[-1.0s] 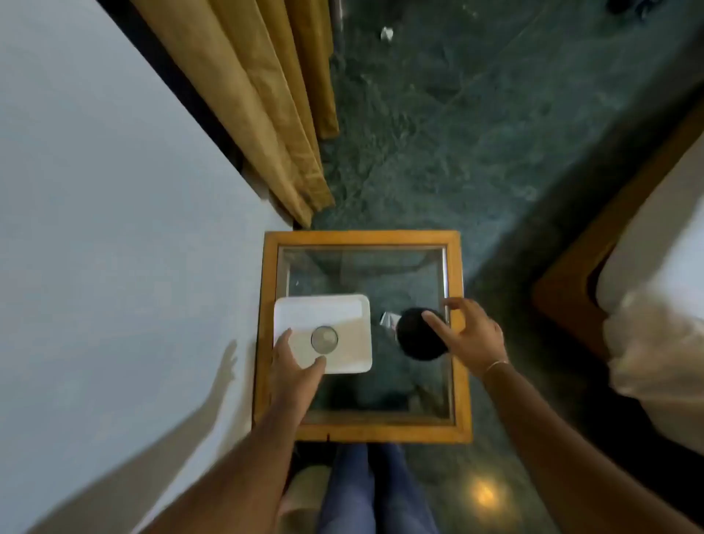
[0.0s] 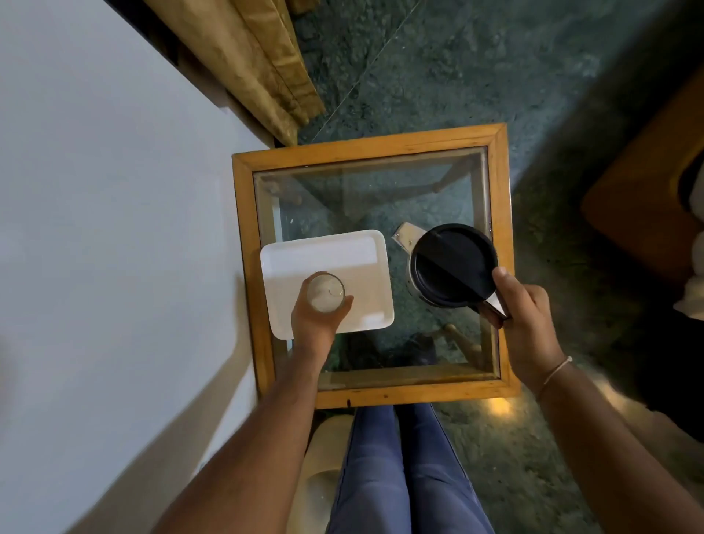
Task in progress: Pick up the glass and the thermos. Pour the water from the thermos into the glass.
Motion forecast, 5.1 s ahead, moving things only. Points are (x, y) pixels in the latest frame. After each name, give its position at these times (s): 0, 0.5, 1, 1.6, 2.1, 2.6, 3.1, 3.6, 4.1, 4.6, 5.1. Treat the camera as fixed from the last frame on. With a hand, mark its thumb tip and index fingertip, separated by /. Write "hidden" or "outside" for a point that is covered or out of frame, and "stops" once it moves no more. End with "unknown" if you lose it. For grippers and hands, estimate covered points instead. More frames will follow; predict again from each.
clear drinking glass: (326, 293) (319, 328) hidden hidden hidden hidden hidden hidden hidden hidden hidden
steel thermos with black lid: (452, 268) (612, 303) hidden hidden hidden hidden hidden hidden hidden hidden hidden
left hand: (352, 296)/(323, 277) (367, 338)/(308, 280) unknown
right hand: (491, 270)/(485, 319) outside unknown

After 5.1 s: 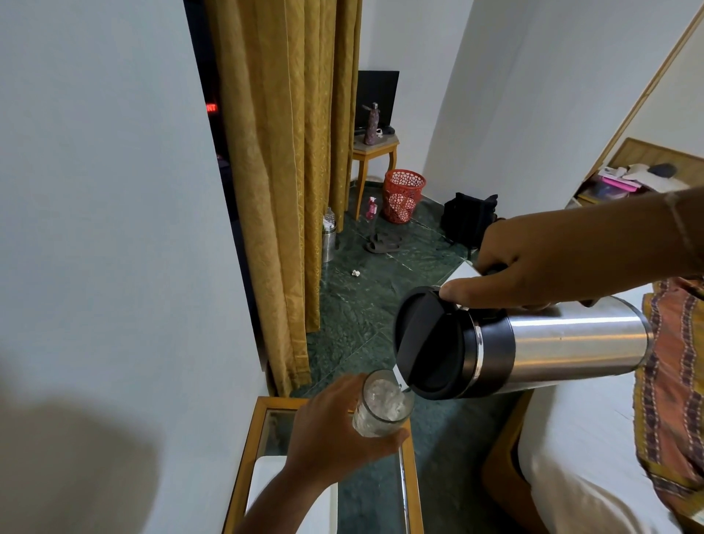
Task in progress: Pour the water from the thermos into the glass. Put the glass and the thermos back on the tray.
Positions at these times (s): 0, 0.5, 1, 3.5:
clear drinking glass: (383, 403) (379, 400) (373, 398) (297, 496)
steel thermos with black lid: (517, 344) (512, 346) (471, 368) (378, 478)
left hand: (410, 437)/(380, 378) (405, 430)/(377, 387) (399, 422)/(370, 384) (310, 502)/(292, 485)
right hand: (446, 293)/(516, 304) (450, 285)/(528, 320) (484, 288)/(538, 348) (410, 480)/(393, 487)

